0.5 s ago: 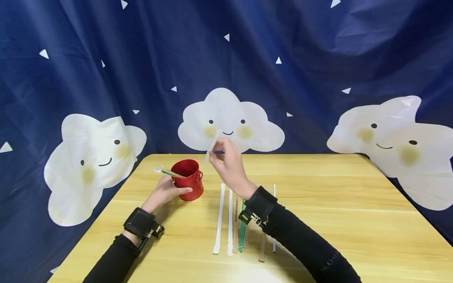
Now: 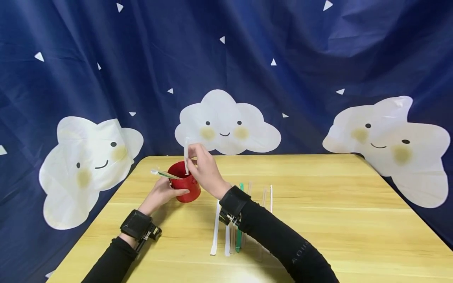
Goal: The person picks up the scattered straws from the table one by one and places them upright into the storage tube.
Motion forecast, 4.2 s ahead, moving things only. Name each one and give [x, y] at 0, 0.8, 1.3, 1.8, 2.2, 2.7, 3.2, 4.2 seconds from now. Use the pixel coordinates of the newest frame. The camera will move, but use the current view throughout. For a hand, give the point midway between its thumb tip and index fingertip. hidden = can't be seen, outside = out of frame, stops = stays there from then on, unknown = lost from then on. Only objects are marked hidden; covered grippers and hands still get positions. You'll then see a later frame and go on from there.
white paper-wrapped straw: [186, 159] [171, 175] stops
thin white wrapped straw: [271, 206] [271, 206] [271, 206] [271, 206] [271, 206] [271, 206] [275, 223] [287, 226]
right hand: [186, 156] [180, 168] [188, 171] [216, 183] [246, 184] [272, 194] [277, 209] [281, 202]

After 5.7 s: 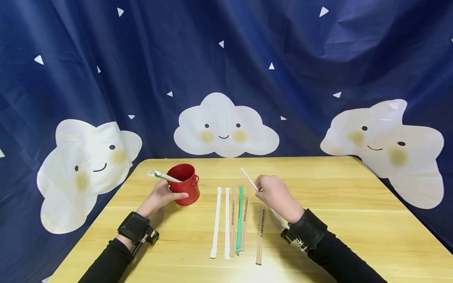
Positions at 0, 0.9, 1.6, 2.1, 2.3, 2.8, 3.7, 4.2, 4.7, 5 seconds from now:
thin white wrapped straw: [264, 198] [229, 175] [201, 162] [188, 166] [186, 167] [179, 166] [170, 177] stops
right hand: [257, 190] [220, 168] [199, 162] [188, 167] [184, 166] [177, 167] [185, 176] [204, 184] [243, 200] [258, 206]

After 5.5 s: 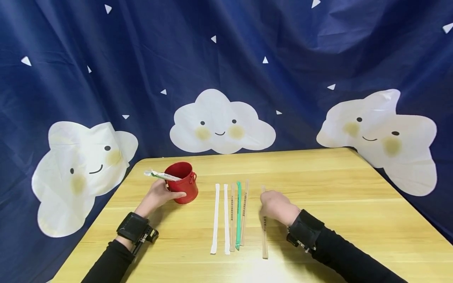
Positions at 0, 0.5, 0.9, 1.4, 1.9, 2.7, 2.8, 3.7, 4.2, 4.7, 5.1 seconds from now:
brown paper-wrapped straw: [264, 222] [274, 210] [272, 208] [272, 205] [266, 192] [250, 179] [248, 177] [218, 162] [206, 152] [183, 151] [181, 157]
right hand: [265, 214] [271, 206] [270, 208] [268, 203] [261, 190] [245, 174] [242, 173] [220, 164] [205, 154] [184, 150] [180, 156]

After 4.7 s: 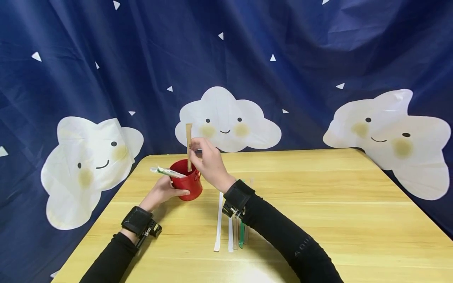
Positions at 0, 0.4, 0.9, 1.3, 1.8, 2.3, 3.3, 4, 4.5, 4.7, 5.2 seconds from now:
brown paper-wrapped straw: [189, 149] [187, 154] [179, 162] [178, 162] [172, 173] stops
brown paper-wrapped straw: [253, 215] [253, 215] [253, 215] [253, 215] [253, 215] [253, 215] [244, 210] [258, 208] [257, 204] [257, 203] [260, 196]
right hand: [190, 148] [185, 153] [181, 164] [180, 165] [182, 165] [199, 165] [250, 208] [257, 201] [250, 193] [250, 193] [255, 189]

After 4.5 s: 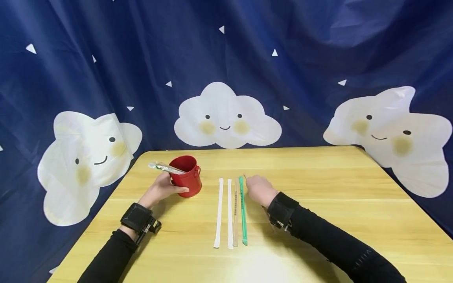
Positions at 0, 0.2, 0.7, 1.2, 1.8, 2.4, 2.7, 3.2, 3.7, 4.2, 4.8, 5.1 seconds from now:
brown paper-wrapped straw: [259, 202] [260, 201] [262, 193] [249, 176] [230, 157] [212, 142] [206, 139] [193, 144] [187, 150] [181, 154] [172, 169] [172, 169]
right hand: [250, 191] [250, 190] [255, 186] [242, 169] [231, 155] [214, 142] [207, 139] [194, 144] [188, 149] [183, 158] [196, 166] [220, 172]

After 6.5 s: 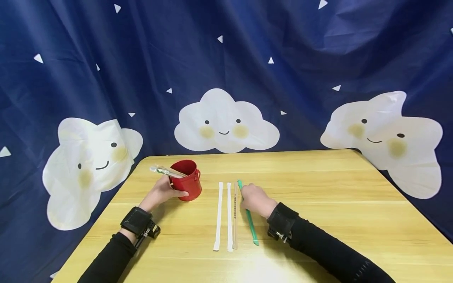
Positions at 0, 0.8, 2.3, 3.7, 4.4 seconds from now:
green wrapped straw: [248, 212] [254, 210] [233, 176] [206, 138] [190, 152]
right hand: [244, 205] [244, 202] [230, 169] [197, 138] [186, 152]

